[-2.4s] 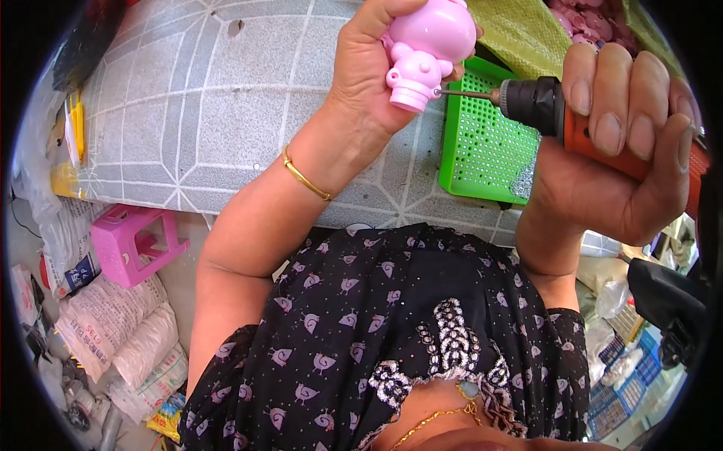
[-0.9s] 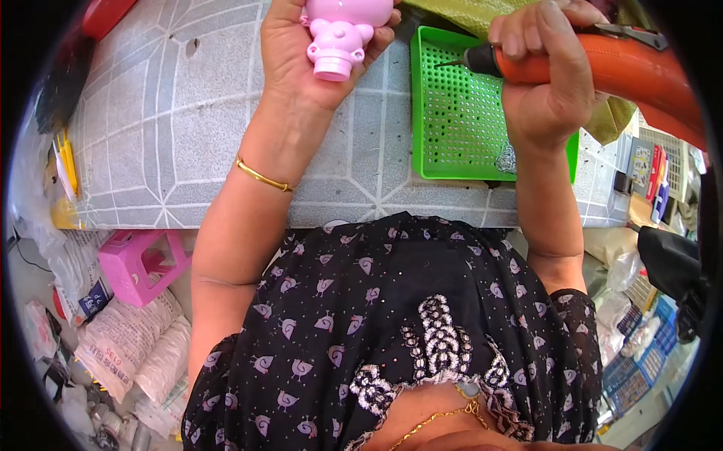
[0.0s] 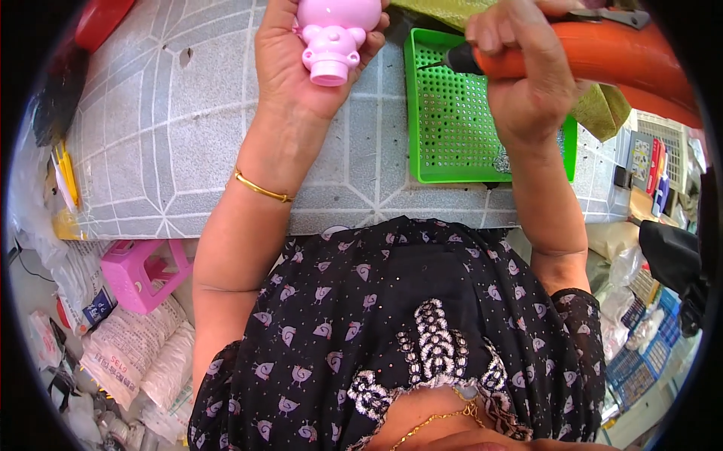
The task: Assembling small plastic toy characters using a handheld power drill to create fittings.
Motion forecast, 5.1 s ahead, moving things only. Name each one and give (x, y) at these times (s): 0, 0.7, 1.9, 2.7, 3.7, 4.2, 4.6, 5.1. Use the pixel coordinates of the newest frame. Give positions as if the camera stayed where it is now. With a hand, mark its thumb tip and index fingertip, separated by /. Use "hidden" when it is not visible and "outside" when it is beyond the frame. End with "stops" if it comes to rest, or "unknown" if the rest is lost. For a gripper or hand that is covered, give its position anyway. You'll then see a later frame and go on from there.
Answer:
orange electric screwdriver: (582, 54) (580, 68) (567, 79) (632, 80) (680, 145) stops
pink plastic toy figure: (336, 28) (376, 46) (373, 43) (346, 20) outside outside outside (113, 228)

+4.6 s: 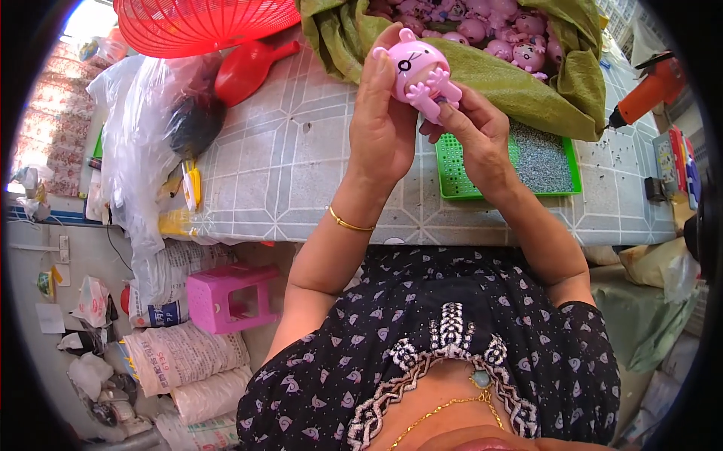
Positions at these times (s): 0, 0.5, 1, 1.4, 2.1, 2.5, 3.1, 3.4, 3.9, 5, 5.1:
pink plastic toy figure: (421, 77) (271, 170) (314, 280) (332, 259) hidden hidden hidden hidden hidden hidden hidden
pink plastic toy figure: hidden hidden hidden hidden (460, 3) (464, 49) (481, 78) (483, 89) (490, 99) (439, 108) (429, 113)
left hand: (363, 54)/(398, 33) (190, 144)/(219, 112) (308, 278)/(317, 276) (306, 224)/(316, 221) (228, 251)/(223, 245) (394, 87)/(420, 85) (466, 105)/(456, 83) (468, 103)/(467, 93) (477, 121)/(467, 105) (437, 104)/(440, 82) (428, 100)/(437, 84)
right hand: (439, 105)/(427, 83) (429, 124)/(413, 100) (396, 150)/(385, 125) (463, 51)/(453, 40) (461, 5)/outside (492, 40)/(458, 33) (501, 72)/(485, 39) (508, 95)/(488, 45) (541, 68)/(481, 48) (468, 118)/(485, 66) (477, 113)/(497, 60)

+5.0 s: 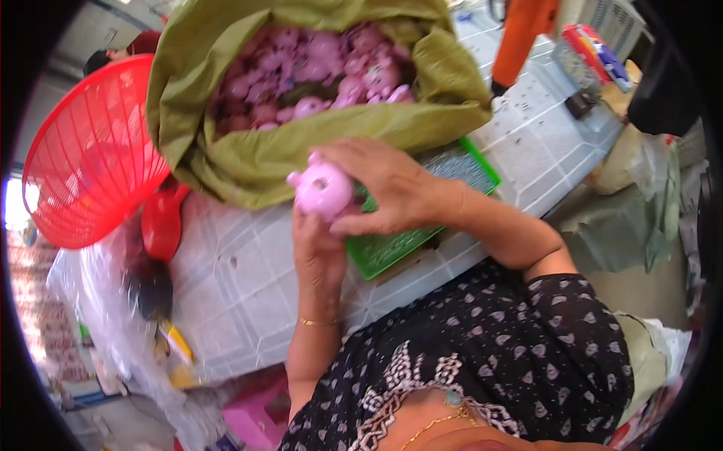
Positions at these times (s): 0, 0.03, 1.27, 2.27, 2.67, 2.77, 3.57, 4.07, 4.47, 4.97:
orange electric screwdriver: (523, 28) (523, 28) (348, 192) (348, 200) (389, 178) (392, 181) (441, 166) (472, 142) (413, 186) (328, 209)
pink plastic toy figure: (324, 192) (321, 197) (269, 242) (287, 233) (305, 242) stops
left hand: (309, 210)/(308, 171) (300, 210)/(308, 173) (204, 227)/(235, 185) (269, 200)/(285, 193) (365, 231)/(345, 210) (376, 229)/(359, 212) (470, 113)/(465, 103) (404, 81)/(419, 56) (265, 222)/(249, 212) (342, 253)/(300, 214)
right hand: (341, 211)/(328, 144) (345, 204)/(333, 134) (320, 173)/(334, 167) (325, 164)/(335, 162) (394, 102)/(380, 119) (409, 103)/(389, 120) (423, 256)/(428, 242) (442, 250)/(456, 233) (369, 167)/(386, 158) (305, 178)/(310, 168)

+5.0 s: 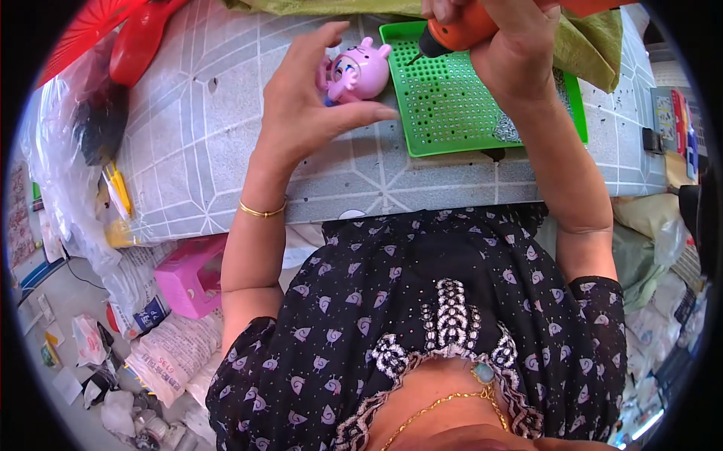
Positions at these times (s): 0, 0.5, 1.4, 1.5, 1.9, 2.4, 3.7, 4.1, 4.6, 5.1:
orange electric screwdriver: (497, 14) (480, 6) (515, 3) (531, 1) outside outside outside outside outside outside
pink plastic toy figure: (355, 76) (284, 66) (287, 44) (313, 51) (356, 68) (357, 68) (362, 65) (363, 80) (367, 102) (368, 98)
left hand: (383, 105)/(345, 34) (242, 49)/(297, 35) (227, 25)/outside (254, 36)/(308, 9) (319, 50)/(366, 25) (322, 43)/(369, 22) (366, 55)/(365, 21) (336, 36)/(372, 37) (344, 43)/(382, 52) (328, 41)/(377, 50)

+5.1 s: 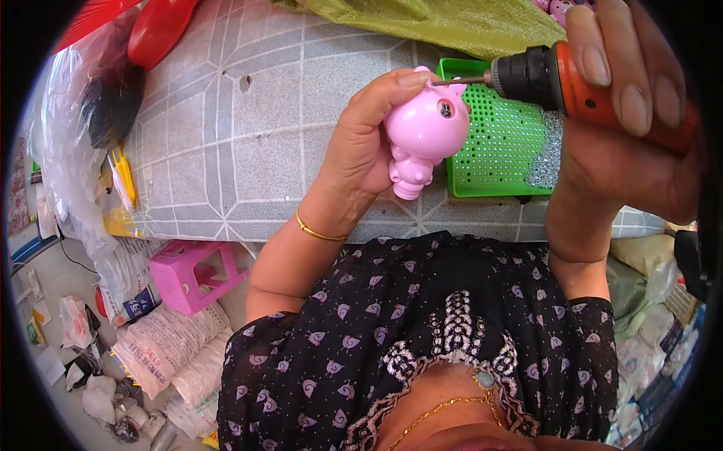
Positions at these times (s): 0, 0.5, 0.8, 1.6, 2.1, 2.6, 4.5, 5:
orange electric screwdriver: (610, 96) (598, 90) (595, 85) (614, 117) (618, 120) (613, 77) (633, 84) (626, 84)
pink plastic toy figure: (424, 133) (422, 130) (430, 124) (417, 111) (416, 104) (379, 88) (416, 116) (420, 117)
left hand: (395, 68)/(436, 84) (389, 67)/(434, 83) (427, 88)/(440, 71) (454, 118)/(407, 58) (454, 114)/(409, 58) (329, 44)/(385, 33) (390, 108)/(448, 78) (400, 118)/(447, 73)

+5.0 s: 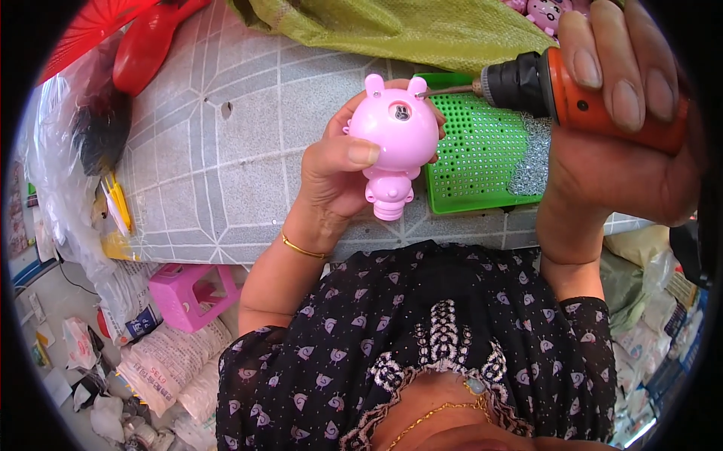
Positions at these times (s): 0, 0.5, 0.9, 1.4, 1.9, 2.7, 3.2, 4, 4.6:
orange electric screwdriver: (604, 99) (604, 108) (592, 114) (601, 96) (580, 116) (552, 123) (553, 122) (540, 134) (507, 137)
pink plastic toy figure: (392, 142) (398, 141) (392, 137) (375, 117) (341, 100) (341, 106) (352, 105) (365, 111) (365, 112)
left hand: (368, 149)/(419, 91) (399, 168)/(407, 86) (406, 173)/(391, 78) (395, 126)/(364, 65) (275, 74)/(336, 52) (283, 69)/(335, 50) (302, 68)/(342, 54) (328, 70)/(365, 62) (324, 70)/(367, 60)
right hand: (686, 121)/(666, 116) (692, 139)/(666, 143) unknown

